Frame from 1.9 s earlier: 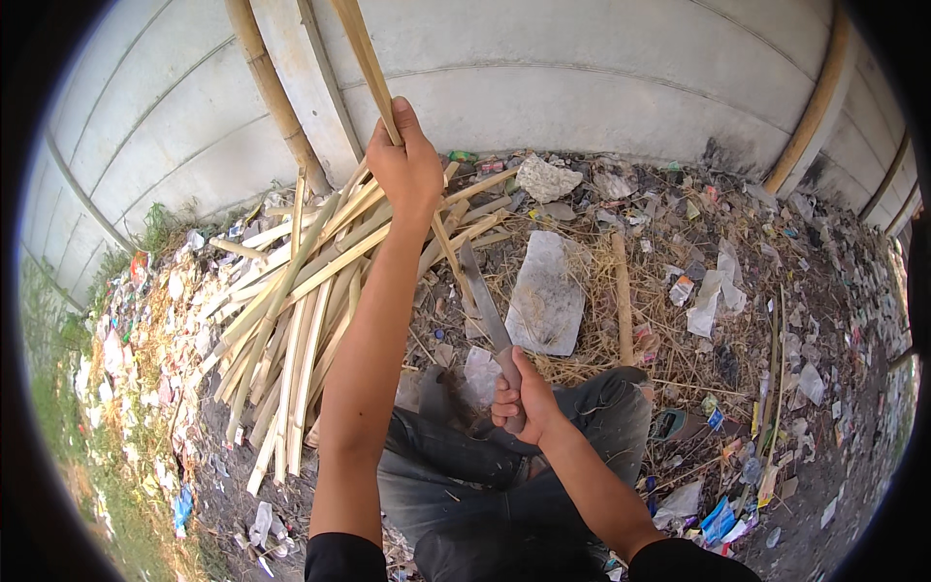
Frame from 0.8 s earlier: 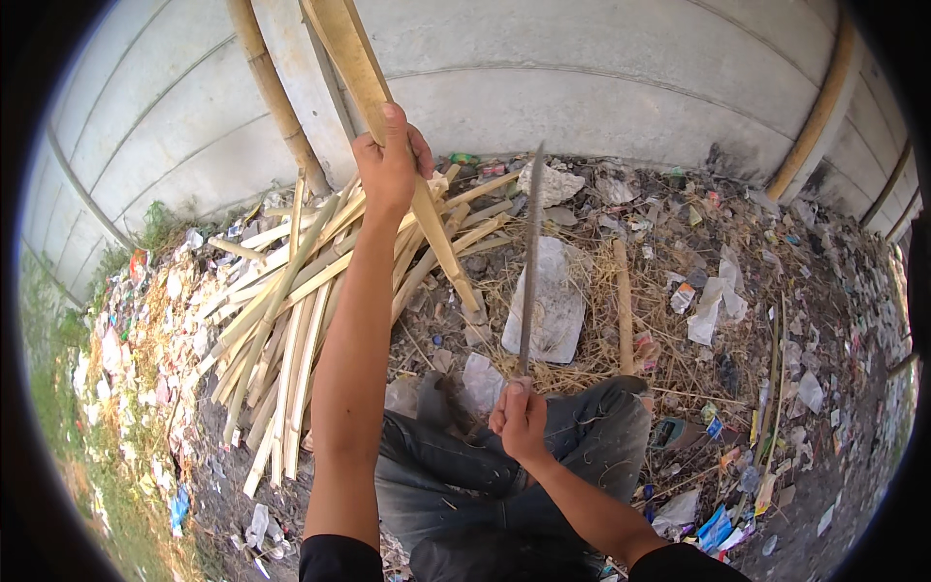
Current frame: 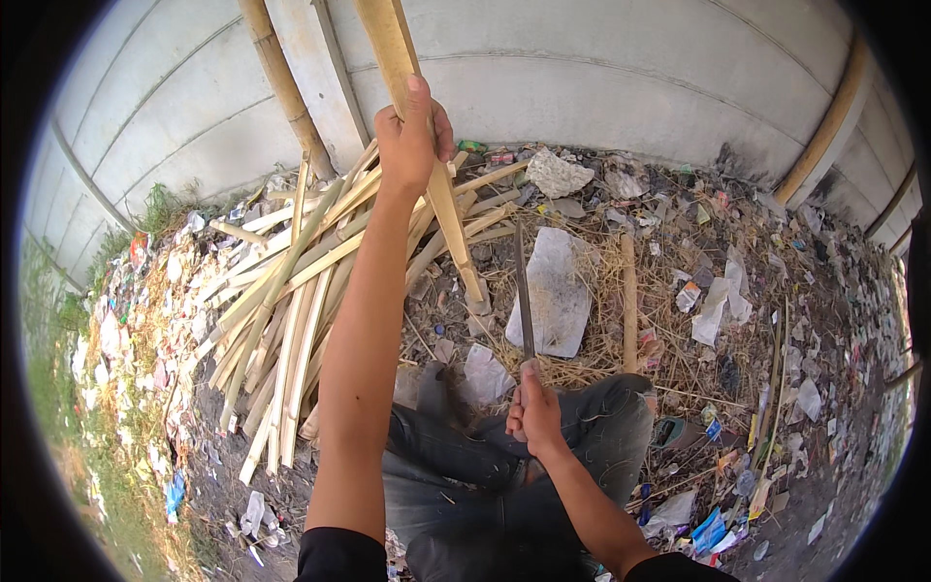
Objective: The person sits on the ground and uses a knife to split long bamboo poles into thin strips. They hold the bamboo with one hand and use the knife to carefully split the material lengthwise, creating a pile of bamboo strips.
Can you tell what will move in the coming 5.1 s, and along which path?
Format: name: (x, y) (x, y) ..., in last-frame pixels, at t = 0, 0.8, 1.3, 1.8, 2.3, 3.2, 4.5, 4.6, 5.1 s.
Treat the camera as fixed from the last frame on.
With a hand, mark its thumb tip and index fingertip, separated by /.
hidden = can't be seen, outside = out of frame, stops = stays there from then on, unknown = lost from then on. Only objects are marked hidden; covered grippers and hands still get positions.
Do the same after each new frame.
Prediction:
machete with wooden handle: (525, 310) (616, 266) (625, 260) (620, 238) (604, 237) (490, 316) (551, 283) (607, 258) (511, 341)
left hand: (413, 75)/(440, 129) (412, 75)/(438, 128) (397, 77)/(423, 130) (395, 82)/(423, 135) (415, 80)/(440, 136) (381, 82)/(414, 133) stops
right hand: (531, 369)/(518, 399) (565, 360)/(531, 384) (587, 351)/(546, 377) (590, 334)/(551, 361) (582, 343)/(541, 370) (517, 364)/(513, 404) (557, 356)/(530, 388) (580, 351)/(543, 376) (518, 398)/(510, 430)

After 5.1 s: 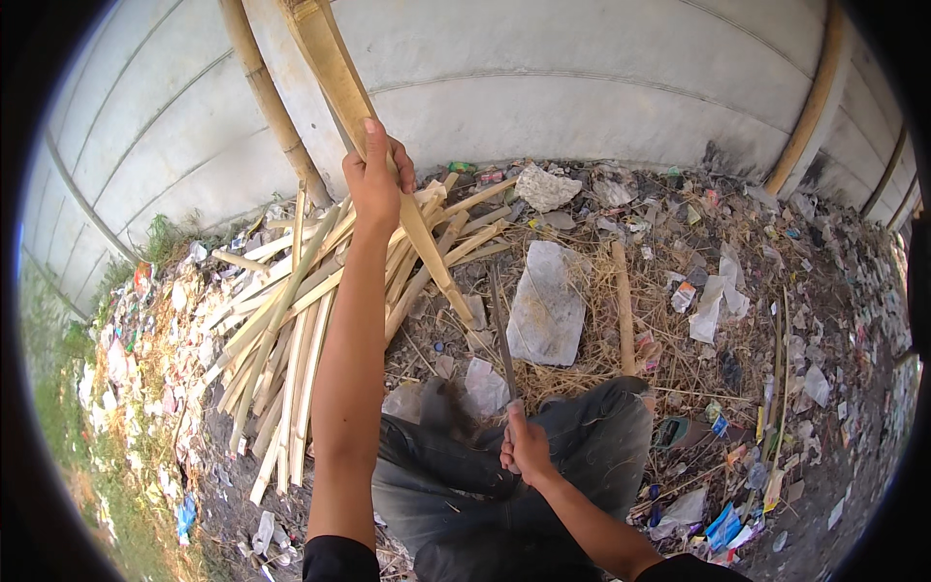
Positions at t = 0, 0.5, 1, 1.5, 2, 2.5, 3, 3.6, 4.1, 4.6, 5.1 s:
long flat bamboo strip: (410, 215) (419, 212) (415, 221) (429, 228) (445, 230) (443, 232) (444, 229) (432, 219) (432, 232) (416, 234) (422, 238)
machete with wooden handle: (505, 352) (492, 355) (495, 356) (504, 332) (491, 319) (498, 334) (494, 332) (669, 191) (592, 204) (520, 307) (487, 307)
left hand: (365, 119)/(399, 163) (372, 116)/(403, 158) (355, 127)/(390, 153) (391, 118)/(384, 135) (407, 123)/(398, 140) (416, 118)/(403, 136) (411, 118)/(399, 137) (409, 113)/(420, 137) (401, 120)/(413, 146) (370, 130)/(383, 154) (377, 138)/(390, 159)
right hand: (515, 407)/(510, 439) (501, 387)/(504, 417) (510, 395)/(509, 426) (518, 389)/(516, 423) (510, 393)/(495, 406) (516, 400)/(509, 414) (513, 395)/(507, 419) (617, 308)/(573, 331) (563, 328)/(536, 354) (528, 368)/(518, 394) (504, 366)/(498, 398)

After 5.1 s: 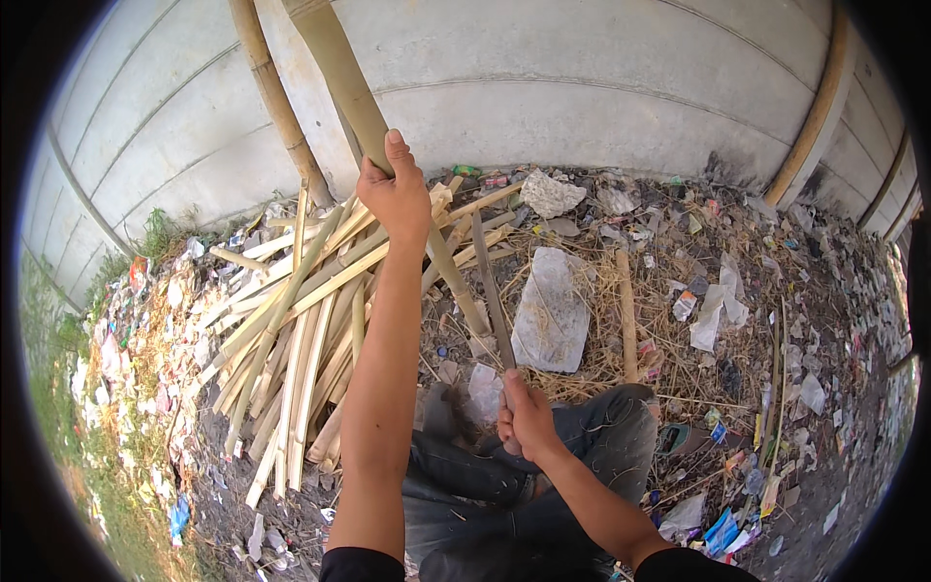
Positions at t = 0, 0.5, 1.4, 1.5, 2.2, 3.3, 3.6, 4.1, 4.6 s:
long flat bamboo strip: (435, 243) (445, 243) (431, 235) (427, 238) (413, 235) (444, 231) (455, 231) (445, 232) (445, 231)
machete with wooden handle: (496, 314) (492, 332) (492, 306) (486, 360) (497, 379) (571, 261) (493, 326) (500, 345) (491, 327)
left hand: (392, 138)/(404, 160) (413, 133)/(423, 157) (380, 133)/(396, 161) (378, 136)/(394, 164) (355, 145)/(374, 172) (411, 123)/(421, 175) (421, 119)/(428, 170) (405, 123)/(413, 175) (403, 120)/(416, 167)
right hand: (514, 373)/(506, 406) (510, 376)/(506, 409) (493, 380)/(490, 408) (495, 389)/(494, 416) (498, 412)/(497, 435) (563, 344)/(544, 376) (506, 376)/(504, 408) (508, 381)/(507, 410) (505, 374)/(501, 405)

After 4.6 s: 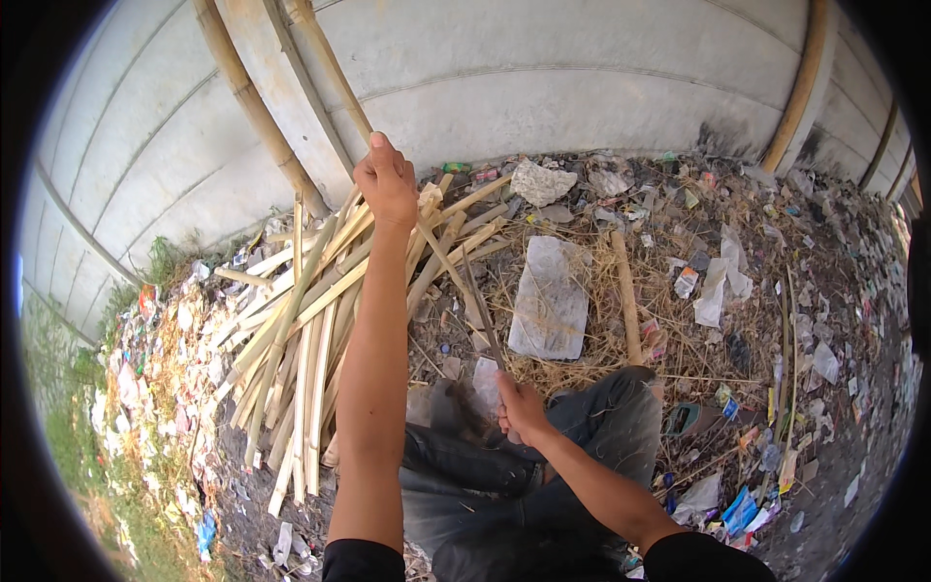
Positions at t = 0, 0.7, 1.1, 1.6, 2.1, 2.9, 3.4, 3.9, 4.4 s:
long flat bamboo strip: (425, 231) (423, 228) (435, 234) (424, 241) (420, 244) (391, 235) (316, 287) (457, 296) (548, 214)
machete with wooden handle: (486, 320) (521, 272) (493, 327) (486, 361) (478, 353) (498, 363) (534, 340) (627, 199) (612, 169)
left hand: (371, 130)/(391, 173) (370, 137)/(389, 178) (382, 135)/(397, 178) (370, 142)/(388, 186) (357, 148)/(378, 191) (320, 164)/(356, 192) (188, 289)/(228, 258) (294, 347)/(301, 310) (509, 246)/(454, 178)
right hand: (503, 365)/(502, 396) (532, 334)/(520, 371) (507, 381)/(508, 413) (501, 390)/(500, 416) (487, 390)/(489, 413) (507, 396)/(508, 420) (517, 407)/(524, 420) (553, 249)/(553, 238) (515, 235)/(548, 232)

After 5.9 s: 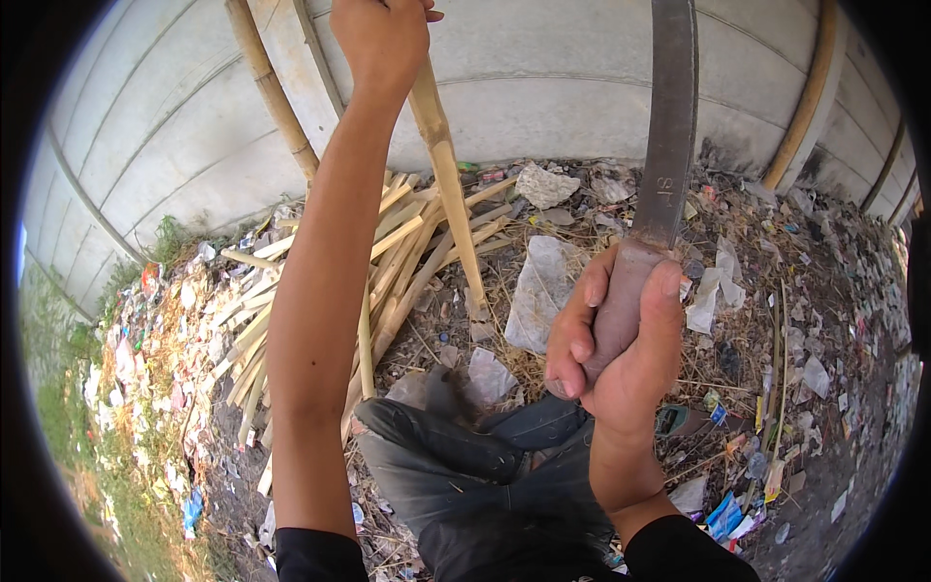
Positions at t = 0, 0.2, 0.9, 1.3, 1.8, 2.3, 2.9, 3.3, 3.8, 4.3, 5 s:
long flat bamboo strip: (438, 137) (438, 138) (431, 132) (410, 137) (411, 136) (420, 135) (423, 131) (413, 134) (392, 152) (411, 147) (416, 144)
machete with wooden handle: (671, 131) (639, 132) (691, 179) (597, 167) (520, 205) (531, 206) (567, 184) (497, 329) (465, 280) (505, 236) (497, 318)
left hand: outside outside outside outside outside outside outside outside outside/(322, 5) outside outside
right hand: (683, 260)/(584, 299) (653, 254)/(575, 301) (620, 298)/(552, 338) (618, 273)/(557, 322) (549, 284)/(515, 342) (557, 287)/(525, 341) (580, 279)/(539, 327) (511, 351)/(500, 386) (515, 340)/(495, 383) (543, 336)/(512, 376) (508, 350)/(505, 388)

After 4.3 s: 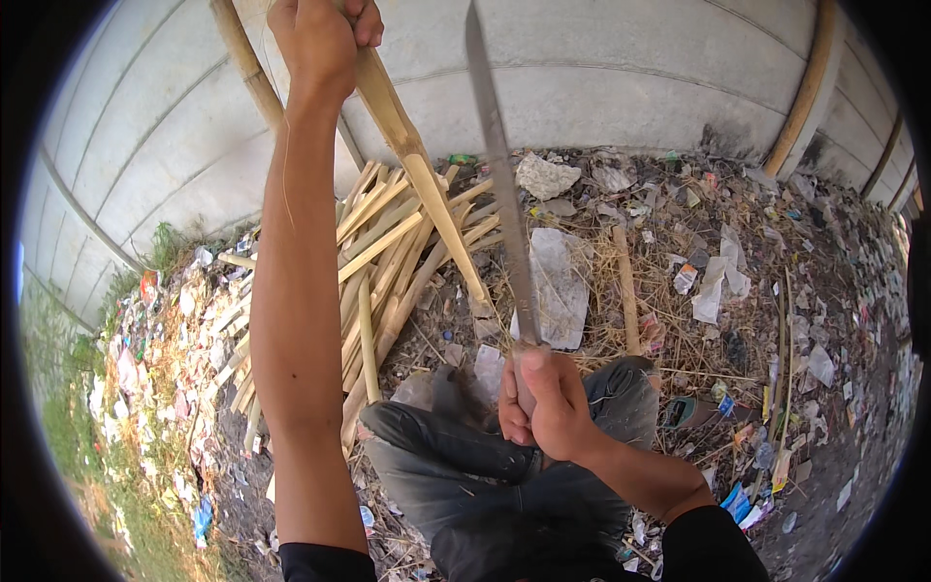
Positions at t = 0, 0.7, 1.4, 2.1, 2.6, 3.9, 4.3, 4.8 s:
long flat bamboo strip: (406, 145) (411, 142) (402, 136) (377, 140) (364, 139) (377, 131) stops
machete with wooden handle: (512, 240) (502, 319) (495, 317) (501, 323) (493, 328) (489, 304) stops
left hand: outside outside outside outside outside/(306, 5) outside outside outside
right hand: (558, 348)/(524, 387) (516, 352)/(514, 391) (498, 351)/(496, 381) (509, 351)/(509, 382) (504, 352)/(497, 376) (505, 343)/(506, 375) (501, 347)/(502, 379) (506, 344)/(510, 373)

